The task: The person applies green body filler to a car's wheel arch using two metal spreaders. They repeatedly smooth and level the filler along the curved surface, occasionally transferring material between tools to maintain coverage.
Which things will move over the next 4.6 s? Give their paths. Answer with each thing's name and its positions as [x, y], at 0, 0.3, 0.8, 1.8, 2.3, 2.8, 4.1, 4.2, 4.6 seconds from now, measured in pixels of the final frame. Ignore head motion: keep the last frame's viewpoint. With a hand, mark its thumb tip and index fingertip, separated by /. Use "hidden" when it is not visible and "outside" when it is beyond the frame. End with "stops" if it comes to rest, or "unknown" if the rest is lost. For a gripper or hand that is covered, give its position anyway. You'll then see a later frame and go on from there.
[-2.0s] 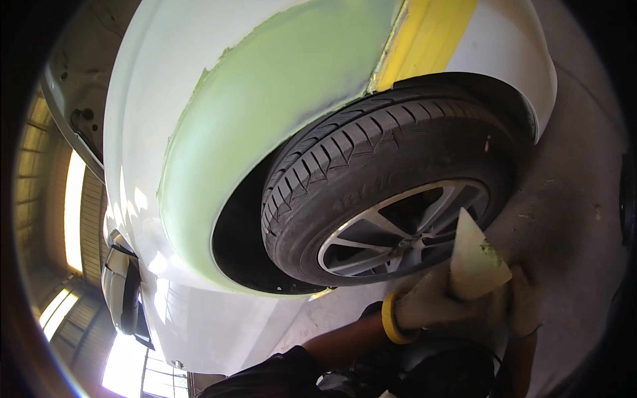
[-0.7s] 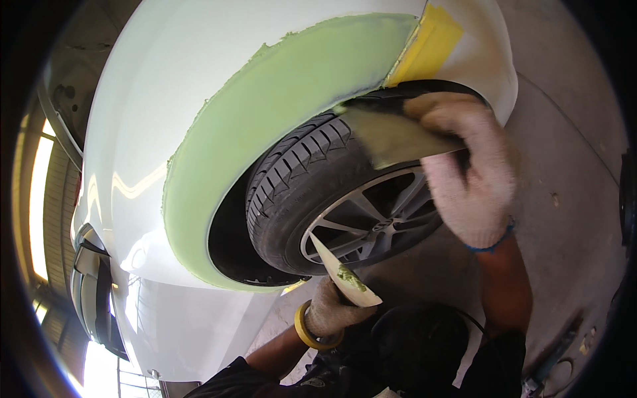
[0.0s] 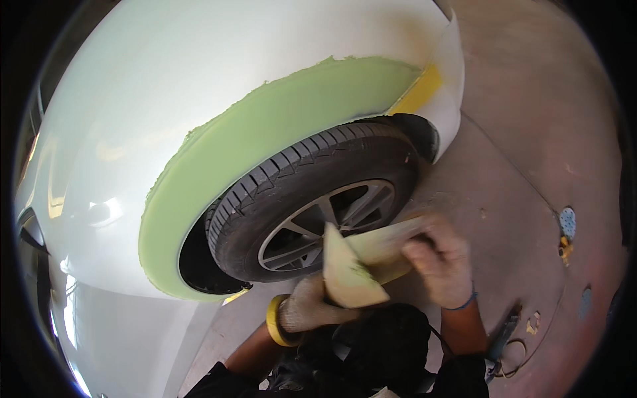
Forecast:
triangular metal putty knife: [346, 276] [324, 273] [328, 270] [284, 291] [276, 293] [284, 302] [258, 341] [259, 342] [255, 338]
wide rectangular metal spreader: [383, 251] [366, 269] [448, 133] [225, 203] [347, 230] [406, 96] [219, 251] [200, 225] [195, 282]
left hand: [352, 313]/[355, 282] [349, 322]/[355, 285] [338, 309]/[337, 290] [303, 330]/[302, 304] [303, 328]/[300, 303] [305, 338]/[302, 318] [267, 371]/[271, 349] [267, 371]/[271, 349] [266, 367]/[268, 344]
right hand: [409, 247]/[404, 225] [385, 248]/[376, 225] [467, 131]/[460, 114] [246, 193]/[228, 162] [384, 233]/[377, 196] [415, 81]/[410, 62] [200, 281]/[210, 228] [178, 252]/[185, 194] [197, 290]/[188, 275]

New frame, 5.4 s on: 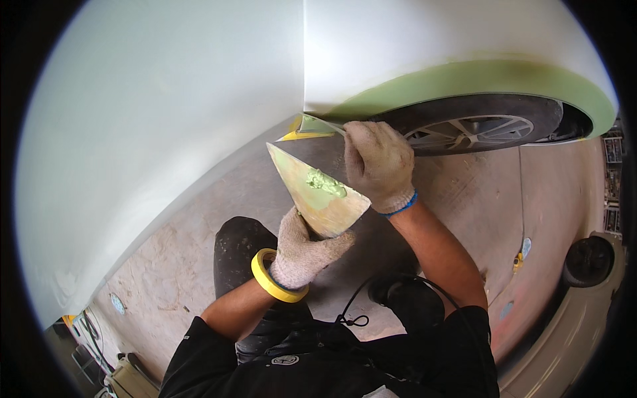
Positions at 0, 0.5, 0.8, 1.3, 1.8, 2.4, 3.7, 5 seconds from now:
triangular metal putty knife: [321, 195] [306, 196] [338, 197] [385, 213] [381, 249] [381, 219] [358, 216] [337, 185]
wide rectangular metal spreader: [325, 126] [387, 169] [397, 223] [453, 259] [462, 252] [440, 234] [401, 192] [370, 184]
left hand: [346, 237]/[332, 220] [336, 228]/[324, 201] [347, 236]/[343, 206] [379, 278]/[389, 243] [379, 291]/[370, 261] [391, 278]/[374, 255] [344, 253]/[336, 226] [326, 229]/[324, 203]
right hand: [350, 142]/[348, 130] [406, 187]/[408, 174] [418, 248]/[417, 236] [474, 272]/[492, 238] [465, 273]/[479, 258] [456, 220]/[449, 190] [372, 192]/[363, 183] [363, 193]/[374, 188]

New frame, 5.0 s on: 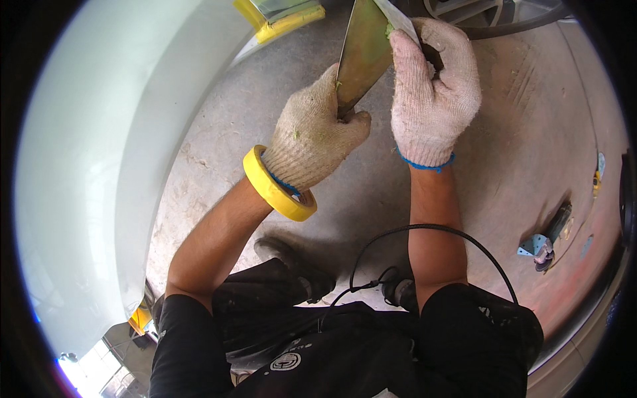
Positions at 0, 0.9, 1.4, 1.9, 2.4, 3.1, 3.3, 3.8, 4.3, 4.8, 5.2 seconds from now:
triangular metal putty knife: [363, 52] [260, 172] [264, 171] [269, 179] [271, 178] stops
wide rectangular metal spreader: [400, 20] [320, 38] [310, 25] [315, 24] [322, 26] [329, 33] [336, 20] [347, 19] [346, 26] [323, 7] [324, 22]
left hand: [366, 115]/[355, 83] [242, 212]/[242, 187] [239, 208]/[236, 193] [244, 215]/[244, 192] stops
right hand: [396, 35]/[409, 25] [327, 35]/[342, 21] [312, 17]/[334, 13] [318, 19]/[338, 16] [326, 24]/[344, 16] [331, 29]/[352, 19] [335, 19]/[364, 4] [345, 16]/[368, 5] [347, 19]/[369, 13] [322, 3]/outside [324, 20]/[346, 5]

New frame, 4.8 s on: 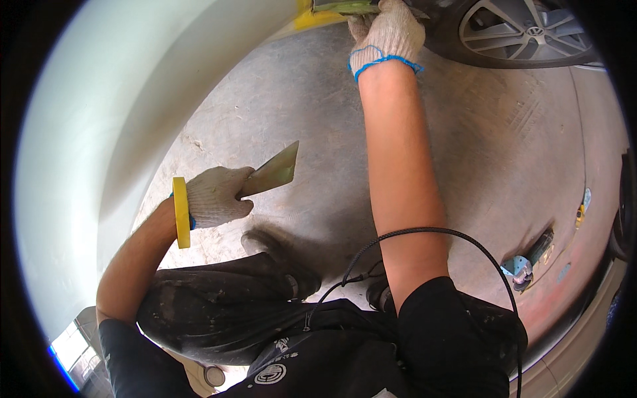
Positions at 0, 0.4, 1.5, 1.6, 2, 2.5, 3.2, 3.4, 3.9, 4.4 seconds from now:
wide rectangular metal spreader: [363, 8] [360, 22] [356, 29] [355, 25] [358, 15] [354, 22] [360, 23] [353, 16] [355, 24] [363, 10]
right hand: [365, 3]/outside [362, 21]/[384, 11] [361, 23]/[376, 20] [358, 20]/[374, 14] [353, 12]/[362, 5] [347, 15]/[352, 7] [338, 22]/[341, 15] [336, 6]/outside [339, 19]/[345, 13] outside

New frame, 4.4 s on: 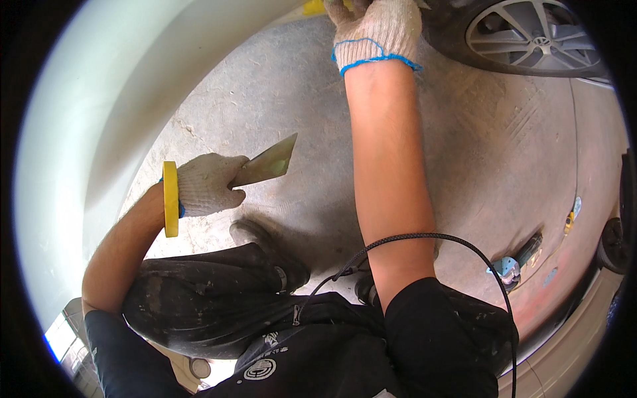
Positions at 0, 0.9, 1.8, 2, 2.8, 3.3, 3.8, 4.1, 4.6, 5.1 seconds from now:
wide rectangular metal spreader: [376, 2] [362, 2] [366, 18] [365, 14] [358, 25] [362, 13] outside [360, 26] [363, 7] [369, 23]
right hand: outside outside [367, 16]/[387, 11] [364, 9]/[381, 3] [359, 19]/[373, 16] [362, 8]/[381, 3] outside [363, 20]/[380, 16] outside [368, 16]/[394, 9]

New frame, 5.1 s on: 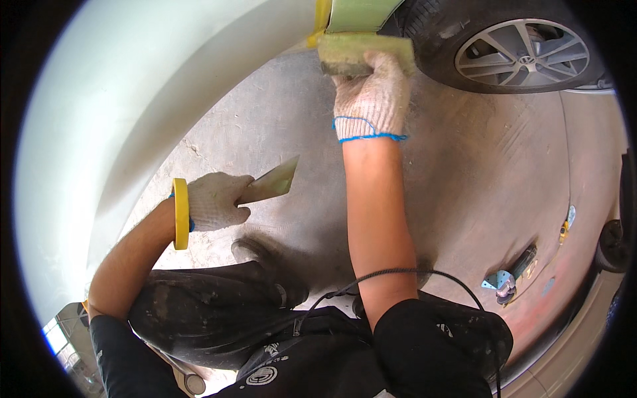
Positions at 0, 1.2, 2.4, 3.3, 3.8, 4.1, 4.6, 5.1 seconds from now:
wide rectangular metal spreader: [365, 54] [360, 44] [367, 16] [361, 47] [359, 34] [368, 16] [363, 53] [359, 39]
right hand: [364, 48]/[388, 39] [362, 38]/[370, 32] outside [357, 45]/[377, 34] [358, 26]/[375, 28] [355, 2]/outside [362, 49]/[381, 44] [355, 34]/[384, 28]

